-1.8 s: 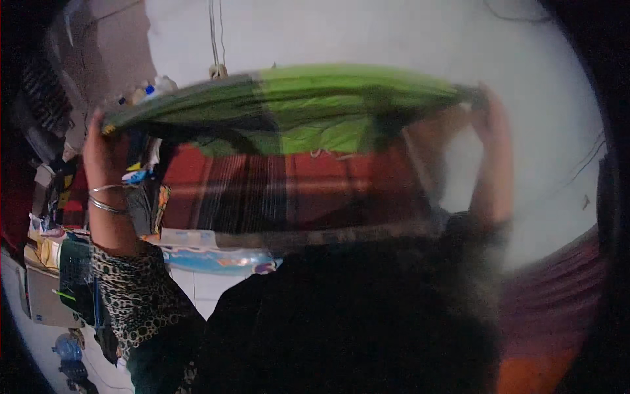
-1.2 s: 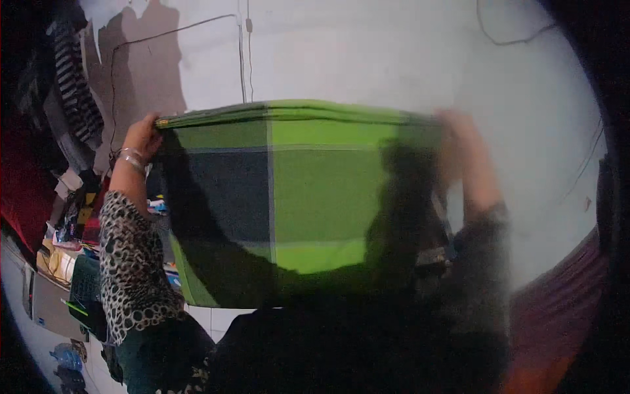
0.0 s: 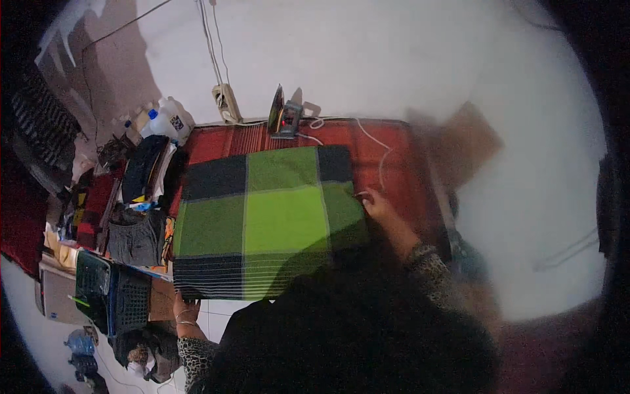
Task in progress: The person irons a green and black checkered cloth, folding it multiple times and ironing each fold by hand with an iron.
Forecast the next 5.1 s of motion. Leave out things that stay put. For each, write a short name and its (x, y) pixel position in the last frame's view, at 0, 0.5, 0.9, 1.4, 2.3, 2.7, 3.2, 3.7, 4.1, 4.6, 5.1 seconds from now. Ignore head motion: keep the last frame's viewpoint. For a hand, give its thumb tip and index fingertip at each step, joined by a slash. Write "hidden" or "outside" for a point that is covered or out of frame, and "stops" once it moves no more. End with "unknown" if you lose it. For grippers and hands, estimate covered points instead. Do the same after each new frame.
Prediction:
green and black checkered cloth: (268, 222) (259, 227) (270, 219) (275, 222) (265, 183) (276, 173) (290, 200) (296, 202) (296, 201) (302, 203) (302, 203)
left hand: (186, 292)/(188, 284) (172, 295)/(175, 290) (177, 285)/(181, 283) (186, 280)/(175, 269) (106, 110)/(116, 112) (158, 191)/(159, 184) (194, 249)/(187, 259) (253, 221)/(249, 203) (229, 175)/(218, 164) (226, 147)/(219, 146) (227, 141)/(221, 141)
right hand: (365, 199)/(368, 190) (427, 141)/(430, 141) (371, 229)/(378, 228) (377, 270)/(388, 262) (459, 93)/(453, 96) (431, 175)/(431, 180) (399, 256)/(408, 259) (333, 229)/(340, 209) (379, 171)/(393, 161) (392, 142)/(398, 143) (391, 151)/(401, 150)

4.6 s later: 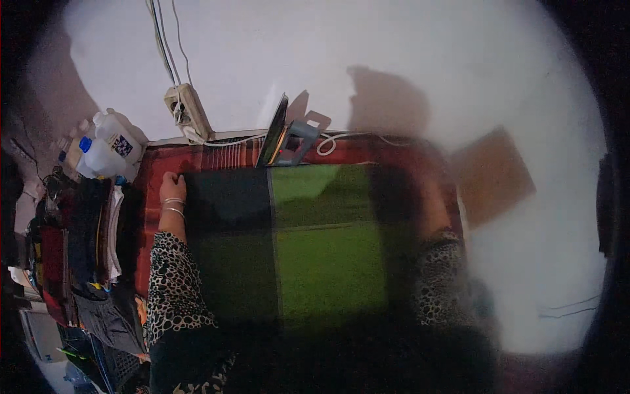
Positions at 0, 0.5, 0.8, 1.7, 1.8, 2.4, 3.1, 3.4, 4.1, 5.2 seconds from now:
left hand: (180, 177)/(170, 175) (180, 171)/(172, 169) (172, 168)/(167, 168) (173, 169)/(169, 170) (173, 170)/(169, 171) (176, 167)/(174, 164) (179, 165)/(177, 160) (181, 173)/(171, 162) (212, 318)/(191, 301) (204, 337)/(187, 317)
right hand: (397, 159)/(401, 158) (393, 168)/(402, 165) (393, 156)/(395, 149) (405, 162)/(409, 166) (407, 159)/(409, 163) (406, 162)/(405, 156) (357, 209)/(362, 187) (358, 221)/(364, 198) (368, 314)/(375, 289) (469, 347)/(479, 351)

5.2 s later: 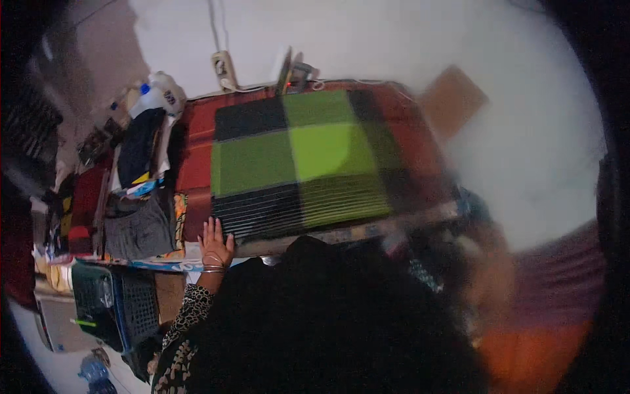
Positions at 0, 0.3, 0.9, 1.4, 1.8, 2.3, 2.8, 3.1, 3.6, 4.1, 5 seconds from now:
white spray bottle with teal nozzle: hidden hidden (501, 202) (413, 175) (303, 172) (302, 130) (371, 142) (399, 165) (447, 154) (519, 183) hidden
left hand: (231, 236)/(218, 217) (225, 245)/(212, 229) (227, 250)/(210, 241) (233, 306)/(218, 302) (218, 294)/(205, 287) (258, 233)/(246, 214) (257, 235)/(246, 216) (265, 223)/(251, 207) (288, 211)/(269, 192) (325, 202)/(307, 182) (230, 233)/(209, 219)
right hand: (484, 261)/(495, 266) (488, 262)/(497, 266) (488, 205)/(494, 201) (387, 176)/(383, 168) (268, 182)/(273, 175) (271, 107)/(280, 108) (352, 126)/(353, 124) (377, 147)/(374, 139) (429, 141)/(427, 139) (519, 172)/(509, 173) (439, 156)/(437, 164)

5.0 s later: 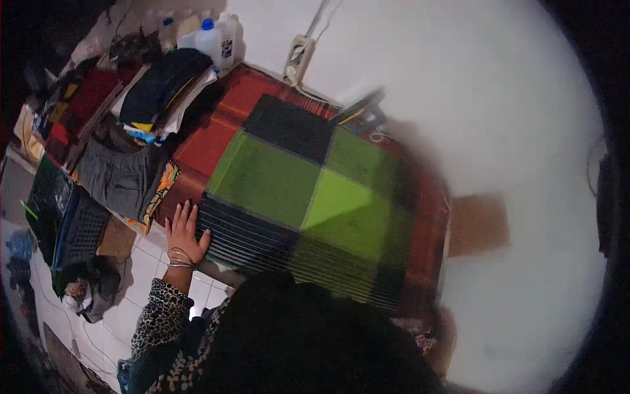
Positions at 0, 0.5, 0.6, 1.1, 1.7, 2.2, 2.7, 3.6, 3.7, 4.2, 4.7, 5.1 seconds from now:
clothes iron: (362, 114) (364, 131) (362, 130) (279, 240) (253, 255) (317, 235) (306, 120) (389, 152) (390, 152) (348, 159) (334, 216) (367, 296)
left hand: (206, 232)/(194, 206) (192, 224)/(187, 212) (189, 223)/(185, 212) (163, 223)/(154, 216) (159, 226)/(152, 218) (231, 245)/(217, 224) (234, 255)/(220, 233) (229, 248)/(216, 225) (231, 247)/(219, 223) (226, 254)/(212, 232) (221, 243)/(210, 221) (223, 228)/(213, 206)
right hand: (436, 285)/(429, 286) (379, 132)/(371, 131) (375, 117)/(366, 116) (276, 233)/(287, 215) (250, 254)/(258, 235) (315, 235)/(327, 214) (292, 108)/(303, 96) (373, 146)/(383, 141) (380, 143)/(390, 137) (347, 148)/(359, 139) (322, 217)/(332, 199) (366, 301)/(369, 289)

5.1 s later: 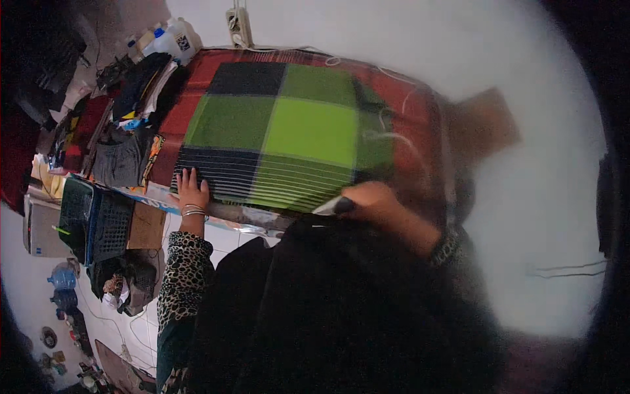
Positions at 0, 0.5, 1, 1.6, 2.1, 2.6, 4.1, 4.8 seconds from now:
green and black checkered cloth: (283, 138) (283, 138) (283, 138) (283, 138) (283, 138) (292, 139) (274, 150) (279, 169)
clothes iron: (346, 208) (357, 197) (379, 120) (393, 89) (405, 93) (410, 101) stops
left hand: (206, 183)/(194, 167) (260, 190)/(253, 164) unknown
right hand: (349, 214)/(349, 200) (354, 204)/(364, 192) (377, 116)/(386, 111) (393, 82)/(402, 80) (385, 105)/(392, 95) (377, 207)/(394, 201) (379, 138)/(382, 135) (389, 146)/(395, 147)

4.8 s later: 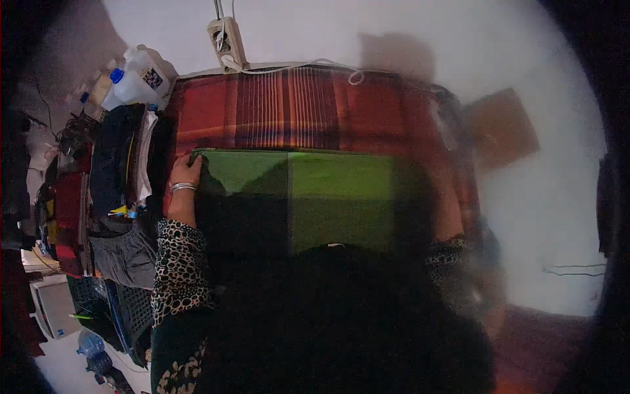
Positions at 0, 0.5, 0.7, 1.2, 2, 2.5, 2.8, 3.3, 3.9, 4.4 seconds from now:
green and black checkered cloth: (307, 202) (311, 200) (308, 202) (307, 203) (311, 194) (309, 188) stops
left hand: (200, 157)/(190, 156) (206, 155)/(196, 151) (200, 158)/(190, 153) (195, 160)/(186, 155) (191, 227)/(183, 229) (180, 219)/(174, 217) (184, 226)/(179, 227) (283, 233)/(274, 202) (191, 225)/(182, 211) (182, 232)/(178, 228)
right hand: (422, 164)/(426, 162) (426, 165)/(433, 162) (429, 164)/(435, 161) (430, 163)/(437, 161) (428, 229)/(429, 232) (430, 204)/(438, 198) (424, 226)/(435, 216) (341, 234)/(347, 208) (474, 293)/(469, 297) (467, 270)/(468, 275)

